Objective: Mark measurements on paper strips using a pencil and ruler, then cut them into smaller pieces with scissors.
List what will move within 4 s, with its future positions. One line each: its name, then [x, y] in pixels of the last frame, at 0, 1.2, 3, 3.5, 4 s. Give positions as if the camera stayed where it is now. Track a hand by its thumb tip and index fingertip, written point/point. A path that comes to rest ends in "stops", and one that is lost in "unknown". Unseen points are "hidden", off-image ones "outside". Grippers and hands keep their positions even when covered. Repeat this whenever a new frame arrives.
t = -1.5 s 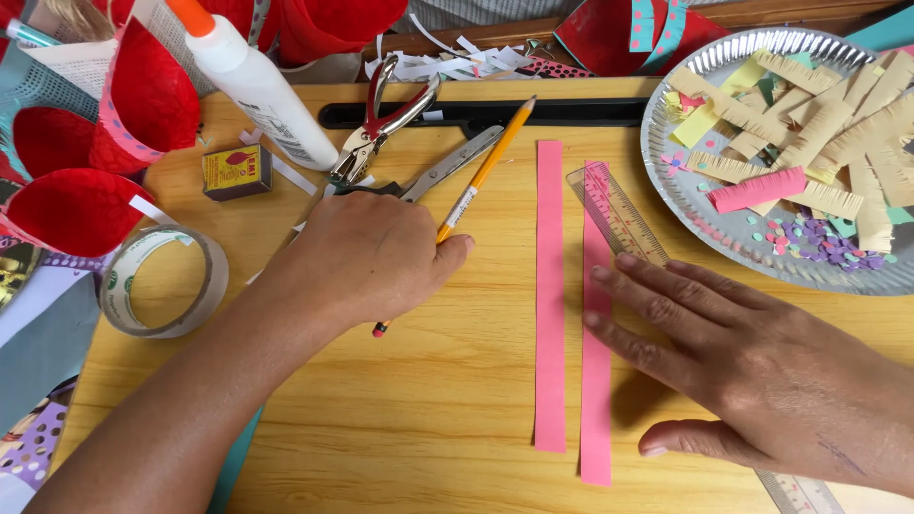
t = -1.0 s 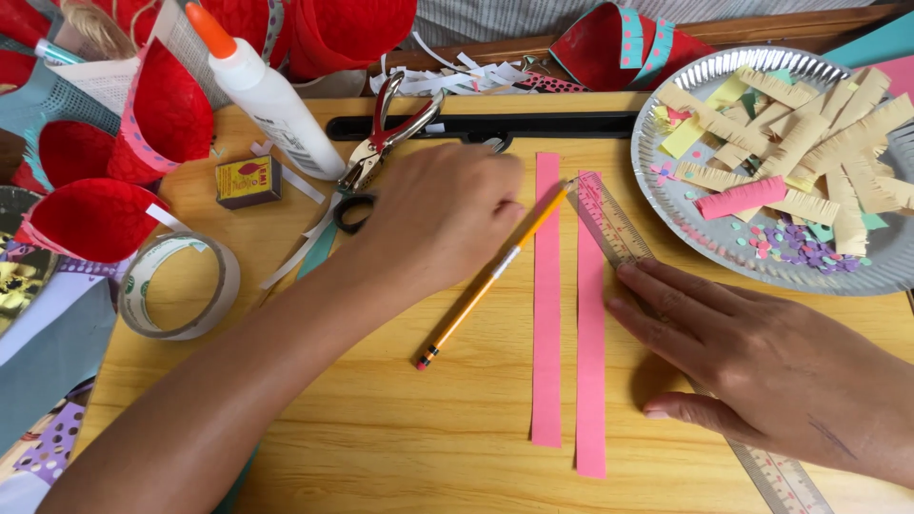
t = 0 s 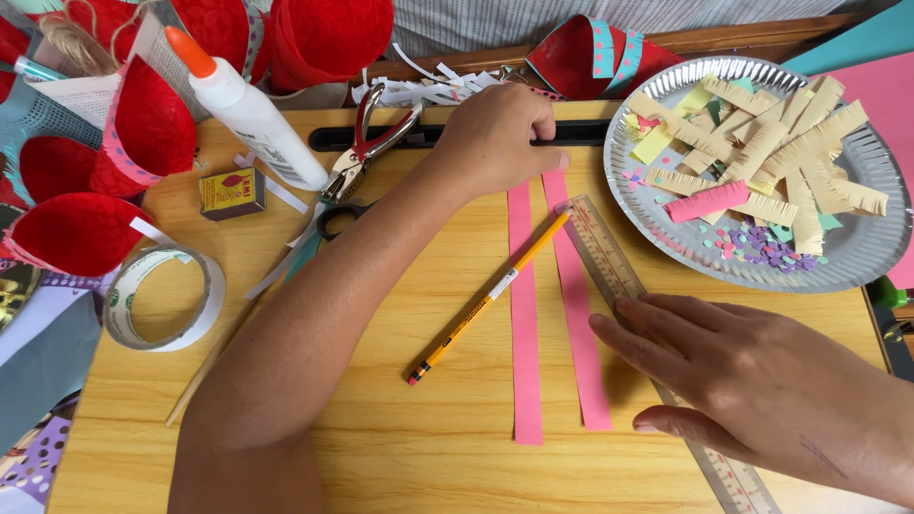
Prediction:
yellow pencil: [491, 296] [491, 296] [491, 296] [491, 296] [464, 268]
pink paper strip: [574, 293] [547, 70] [771, 78] [670, 243] [545, 256]
left hand: [563, 162]/[541, 150] outside [562, 118]/[592, 129] [530, 171]/[559, 183] [465, 274]/[438, 269]
right hand: [639, 425]/[601, 326] [560, 146]/[546, 156] unknown

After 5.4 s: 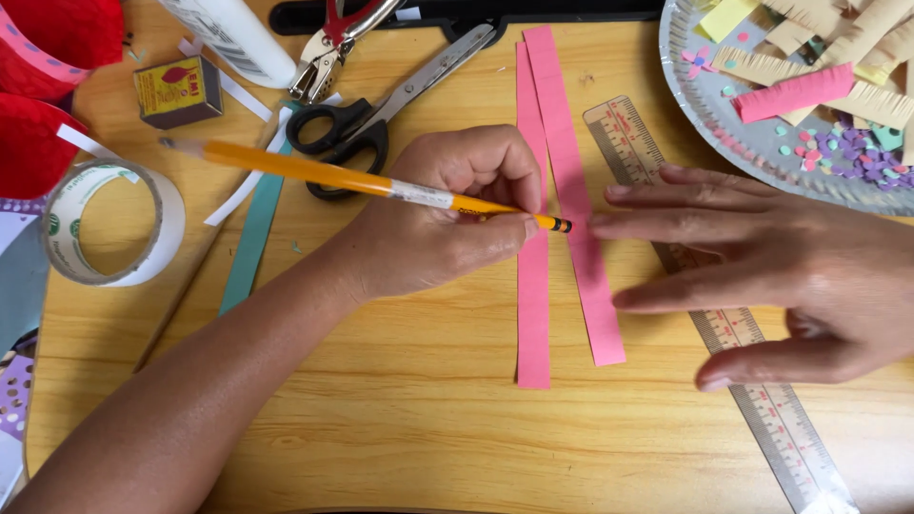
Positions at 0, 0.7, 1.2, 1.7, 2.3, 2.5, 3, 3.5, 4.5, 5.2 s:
yellow pencil: [378, 186] [418, 288] [388, 298] [399, 302] [414, 292] [403, 289] [383, 258] [416, 290] [389, 273] [362, 221]
pink paper strip: [573, 196] [563, 194] [562, 200] stops
left hand: [534, 226]/[527, 220] [578, 316]/[561, 324] [560, 320]/[549, 324] [569, 323]/[553, 325] [570, 320]/[560, 328] [572, 321]/[567, 328] [564, 302]/[548, 304] [578, 304]/[567, 311] [567, 301]/[554, 307] [550, 279]/[533, 275]
right hand: [702, 390]/[610, 307] [725, 461]/[595, 353] [720, 448]/[597, 357] [721, 441]/[599, 355] [720, 432]/[598, 356] [720, 436]/[601, 359] [721, 439]/[604, 356] [712, 441]/[593, 344] [709, 422]/[600, 343] [710, 422]/[611, 335]

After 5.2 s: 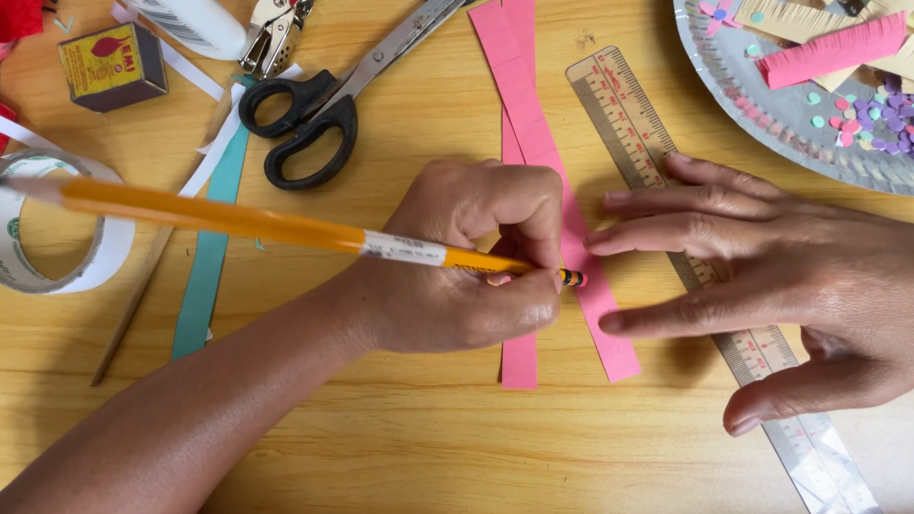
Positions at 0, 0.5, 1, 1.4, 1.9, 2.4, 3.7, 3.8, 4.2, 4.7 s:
yellow pencil: [307, 231] [343, 285] [367, 290] [358, 279] [292, 212] [340, 284] [359, 294] [370, 289] [362, 292] [297, 239]
pink paper strip: [556, 190] [556, 193] [555, 192] [554, 190] [571, 215] [572, 222] [566, 234] [566, 235] [566, 235] [574, 246]
left hand: [542, 283]/[521, 281] [552, 289]/[545, 294] [573, 282]/[555, 292] [555, 282]/[548, 292] [533, 293]/[518, 285] [561, 291]/[546, 293] [566, 287]/[550, 295] [573, 285]/[557, 297] [567, 291]/[552, 303] [540, 278]/[519, 275]
right hand: [720, 433]/[612, 339] [715, 427]/[598, 328] [715, 422]/[599, 328] [715, 420]/[599, 326] [712, 422]/[611, 346] [709, 428]/[597, 333] [710, 431]/[594, 340] [707, 433]/[594, 341] [711, 431]/[594, 342] [710, 434]/[605, 326]

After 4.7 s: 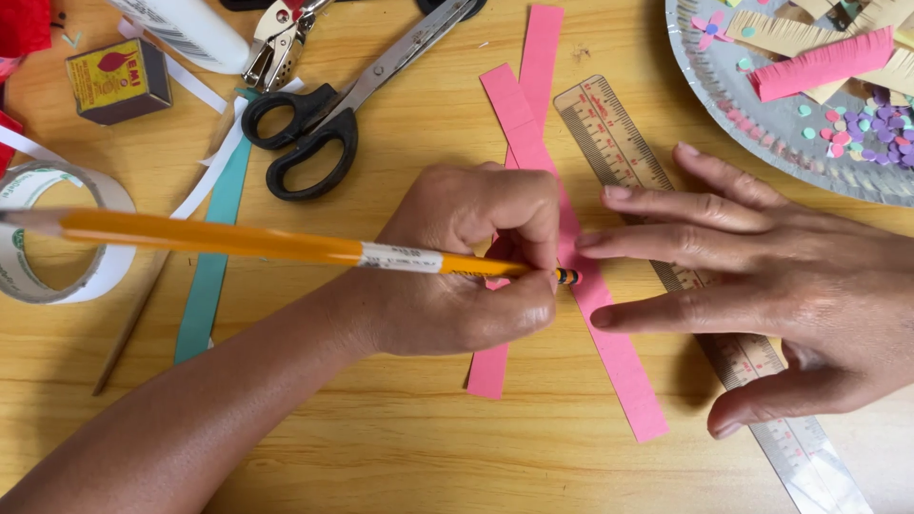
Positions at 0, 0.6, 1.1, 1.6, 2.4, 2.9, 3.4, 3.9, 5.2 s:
yellow pencil: [300, 247] [322, 294] [368, 297] [377, 287] [328, 232] [330, 237] [349, 277] [360, 276] [348, 261]
pink paper strip: [573, 253] [575, 254] [577, 253] [579, 254] [572, 250] [581, 272] [580, 271] [582, 274] [589, 294]
left hand: [539, 285]/[519, 282] [545, 291]/[535, 290] [558, 274]/[547, 286] [557, 271]/[550, 281] [531, 277]/[514, 276] [537, 267]/[521, 265] [549, 266]/[537, 269] [561, 269]/[545, 271] [543, 262]/[528, 261]
right hand: [709, 440]/[604, 333] [709, 433]/[593, 341] [705, 429]/[590, 339] [701, 432]/[588, 337] [701, 419]/[592, 337] [689, 411]/[580, 298] [690, 412]/[582, 300] [689, 412]/[580, 299] [695, 409]/[588, 306]

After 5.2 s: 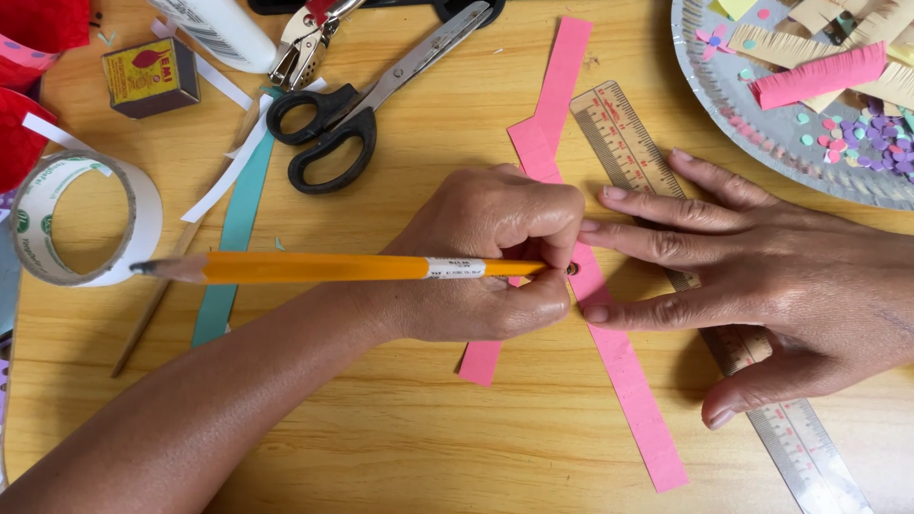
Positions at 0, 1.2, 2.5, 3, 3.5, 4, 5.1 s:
yellow pencil: [364, 267] [327, 198] [377, 283] [358, 269] [389, 264] [314, 212] [370, 255]
pink paper strip: [596, 304] [595, 306] [616, 337] [614, 337] [613, 339] [623, 330] [618, 335]
pink paper strip: [548, 121] [548, 121] [548, 121] [548, 121] [548, 121] [548, 121] [534, 145]
left hand: [553, 273]/[539, 271] [541, 274]/[520, 267] [569, 271]/[554, 276] [551, 281]/[540, 275] [573, 269]/[555, 277] [539, 241]/[519, 240] [562, 254]/[545, 254]
right hand: [699, 420]/[595, 316] [697, 418]/[598, 322] [704, 426]/[592, 312] [703, 422]/[593, 313] [698, 423]/[593, 315] [691, 392]/[616, 277] [688, 404]/[586, 279]

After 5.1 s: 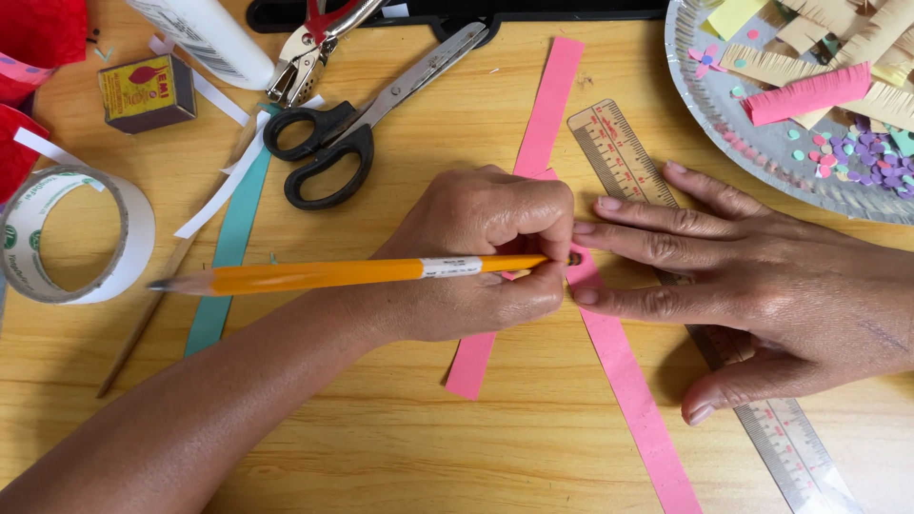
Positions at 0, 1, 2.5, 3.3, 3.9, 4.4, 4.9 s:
yellow pencil: [371, 271] [355, 258] [354, 268] [345, 270] [315, 245] [343, 272] [355, 278]
pink paper strip: [613, 348] [612, 358] [619, 367] stops
pink paper strip: [530, 166] [526, 156] [520, 156] [510, 136] stops
left hand: [558, 269]/[542, 270] [544, 255]/[528, 256] [550, 260]/[516, 256] [546, 262]/[515, 260] [522, 227]/[509, 235] stops
right hand: [682, 416]/[580, 293] [676, 412]/[579, 283] [679, 413]/[580, 291] [680, 412]/[582, 292] [677, 414]/[575, 268] [673, 422]/[576, 275] [675, 428]/[577, 276]

